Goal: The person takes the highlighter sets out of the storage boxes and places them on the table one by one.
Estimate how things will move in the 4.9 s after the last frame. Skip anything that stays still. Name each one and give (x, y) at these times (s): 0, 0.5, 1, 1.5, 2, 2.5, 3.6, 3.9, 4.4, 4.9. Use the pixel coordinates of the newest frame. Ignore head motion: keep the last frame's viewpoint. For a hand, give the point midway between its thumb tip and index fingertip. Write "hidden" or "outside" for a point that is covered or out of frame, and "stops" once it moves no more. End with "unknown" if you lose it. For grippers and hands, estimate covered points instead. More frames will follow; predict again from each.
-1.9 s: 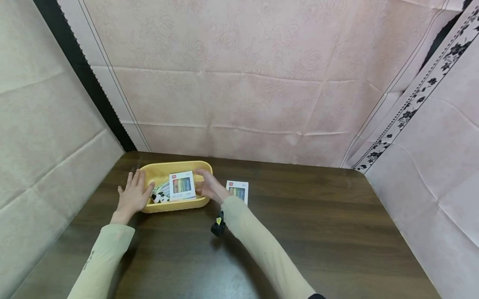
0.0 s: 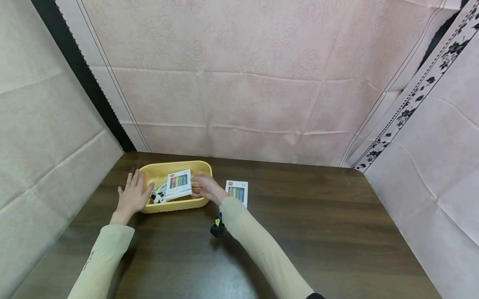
right hand: (190, 177) (189, 181) (188, 181) (189, 181) (185, 184) (185, 185) (187, 183) (188, 182) (190, 179) (192, 179)

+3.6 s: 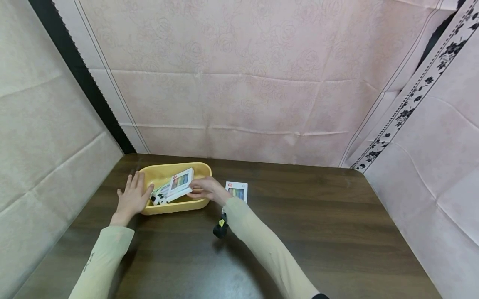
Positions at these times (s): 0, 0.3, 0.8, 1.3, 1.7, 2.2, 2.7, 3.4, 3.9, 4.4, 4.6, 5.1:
white box of highlighters: (180, 184) (180, 183) (182, 182) (184, 181) (184, 180) (185, 180) (189, 180) (195, 181) (198, 182) (203, 184) (206, 184) (211, 183)
right hand: (187, 184) (187, 183) (189, 180) (192, 180) (193, 180) (194, 180) (198, 181) (206, 183) (209, 184) (214, 186) (216, 186) (221, 185)

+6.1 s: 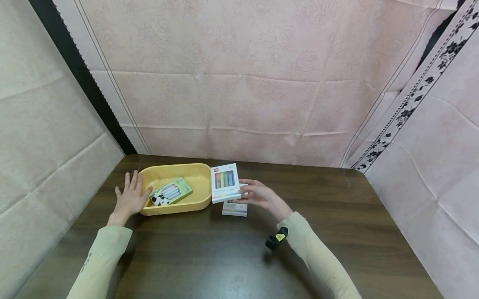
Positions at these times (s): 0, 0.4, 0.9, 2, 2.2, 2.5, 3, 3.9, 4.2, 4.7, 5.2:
white box of highlighters: (225, 182) (230, 183) (235, 184) (242, 189) (243, 190) (246, 192) (254, 192) (260, 195) stops
right hand: (236, 185) (240, 186) (244, 187) (252, 191) (253, 193) (255, 195) (263, 195) (268, 198) stops

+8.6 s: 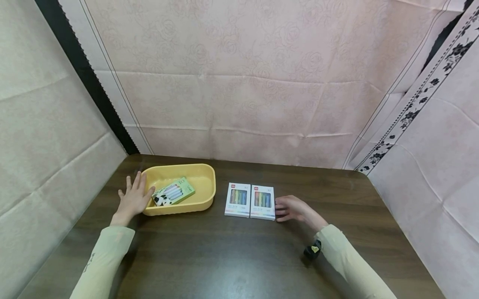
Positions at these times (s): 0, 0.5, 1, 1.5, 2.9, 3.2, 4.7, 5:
right hand: (274, 200) (274, 197) (271, 195) (267, 195) (246, 187) (240, 186) (217, 184) (213, 184)

